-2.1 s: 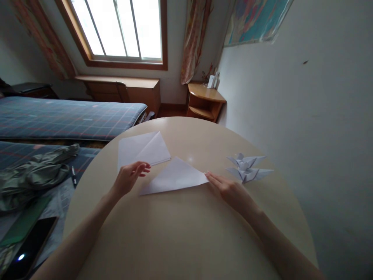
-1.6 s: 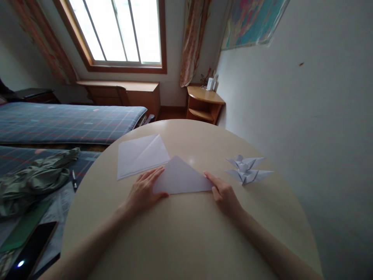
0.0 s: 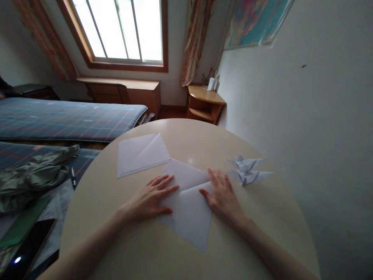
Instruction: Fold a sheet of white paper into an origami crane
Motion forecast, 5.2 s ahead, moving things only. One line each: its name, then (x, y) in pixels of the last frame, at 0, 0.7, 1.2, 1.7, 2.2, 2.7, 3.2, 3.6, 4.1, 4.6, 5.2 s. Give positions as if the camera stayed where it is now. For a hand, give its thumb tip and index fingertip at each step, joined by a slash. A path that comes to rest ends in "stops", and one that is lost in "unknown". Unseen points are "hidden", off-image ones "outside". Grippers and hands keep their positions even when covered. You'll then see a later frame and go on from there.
white paper sheet: (186, 201) (185, 202) (183, 202) (187, 219) (180, 227) (178, 225) (188, 208) (186, 227) (186, 192) (196, 199) (199, 200)
left hand: (171, 212)/(179, 187) (165, 199)/(173, 186) (165, 185)/(168, 177) (178, 201)/(188, 191) (168, 188)/(169, 180) (179, 200)/(175, 180) (181, 190)/(183, 170) (185, 196)/(182, 189) (176, 176)/(172, 183) (182, 186)/(179, 194) (183, 188)/(183, 193)
right hand: (201, 188)/(207, 170) (207, 189)/(211, 182) (214, 203)/(206, 200) (203, 196)/(205, 201) (195, 200)/(196, 200) (194, 198)/(195, 200) (196, 190)/(198, 197) (195, 204)/(199, 207) (229, 164)/(207, 177) (204, 184)/(200, 176) (204, 188)/(198, 181)

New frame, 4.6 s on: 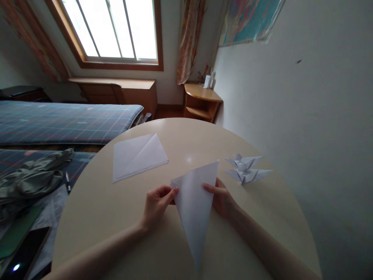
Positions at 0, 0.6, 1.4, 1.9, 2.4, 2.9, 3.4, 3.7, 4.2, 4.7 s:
white paper sheet: (195, 201) (198, 202) (202, 200) (203, 204) (204, 226) (200, 239) (193, 234) (194, 224) (207, 186) (194, 214)
left hand: (180, 189)/(177, 197) (182, 190)/(181, 195) (182, 192)/(185, 196) (183, 194)/(184, 197) (190, 209)/(182, 215) (192, 219)/(178, 222) (189, 204)/(186, 211) (183, 192)/(182, 201) (170, 182)/(171, 202) (182, 191)/(177, 199)
right hand: (202, 186)/(198, 177) (202, 190)/(197, 182) (203, 186)/(200, 182) (202, 190)/(201, 182) (204, 184)/(202, 179) (202, 190)/(200, 183) (207, 178)/(203, 170) (204, 206)/(196, 197) (214, 189)/(212, 180) (197, 203)/(195, 188)

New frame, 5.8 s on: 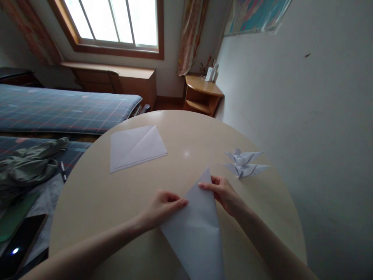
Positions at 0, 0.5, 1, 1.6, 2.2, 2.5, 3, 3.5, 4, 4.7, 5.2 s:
left hand: (190, 200)/(183, 213) (191, 206)/(183, 214) (191, 204)/(185, 215) (196, 193)/(189, 200) (198, 195)/(187, 201) (199, 198)/(188, 204) (198, 199)/(187, 205) (199, 200)/(185, 204) (198, 201)/(184, 205) (198, 202)/(183, 205) (197, 199)/(187, 205)
right hand: (200, 184)/(200, 184) (201, 181)/(200, 183) (200, 181)/(200, 183) (200, 180)/(199, 182) (204, 174)/(205, 178) (206, 173)/(206, 177) (205, 174)/(207, 180) (206, 174)/(207, 178) (207, 173)/(209, 178) (214, 166)/(208, 176) (205, 177)/(208, 184)

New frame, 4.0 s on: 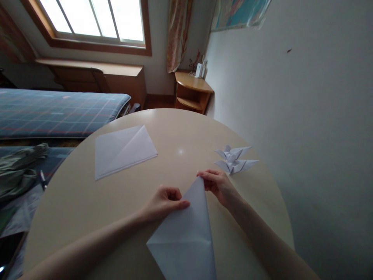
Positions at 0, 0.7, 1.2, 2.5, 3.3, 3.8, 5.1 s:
left hand: (190, 203)/(176, 207) (190, 204)/(175, 208) (188, 201)/(179, 207) (190, 197)/(185, 205) (190, 200)/(182, 207) (191, 199)/(180, 205) (188, 195)/(184, 202)
right hand: (198, 173)/(200, 178) (204, 166)/(199, 175) (196, 178)/(199, 184) (196, 177)/(200, 180) (198, 173)/(201, 178) (199, 173)/(205, 178) (195, 177)/(198, 182)

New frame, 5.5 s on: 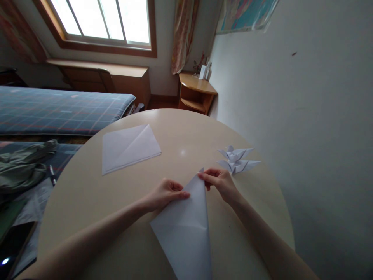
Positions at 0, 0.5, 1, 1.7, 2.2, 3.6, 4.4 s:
white paper sheet: (186, 227) (186, 226) (184, 223) (182, 221) (181, 218) (181, 205) (179, 197)
left hand: (190, 194)/(187, 200) (189, 194)/(187, 200) (189, 191)/(186, 197) (185, 187)/(181, 194) (182, 184)/(179, 190) (175, 174)/(174, 179) (170, 169)/(170, 172)
right hand: (198, 174)/(200, 179) (198, 173)/(200, 179) (195, 179)/(200, 185) (190, 180)/(196, 187) (189, 182)/(194, 189) (188, 187)/(190, 194) (189, 191)/(190, 196)

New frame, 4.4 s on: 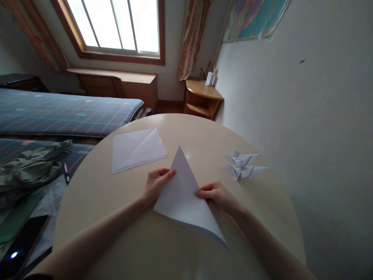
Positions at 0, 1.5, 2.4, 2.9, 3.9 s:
white paper sheet: (184, 199) (189, 182) (193, 187) (194, 189) (194, 200)
left hand: (177, 171)/(176, 174) (170, 175)/(173, 159) (185, 182)/(184, 185) (183, 187)/(182, 187) (182, 185)/(178, 195)
right hand: (195, 193)/(195, 199) (202, 186)/(205, 191) (204, 176)/(202, 175) (208, 173)/(212, 177) (208, 173)/(209, 177)

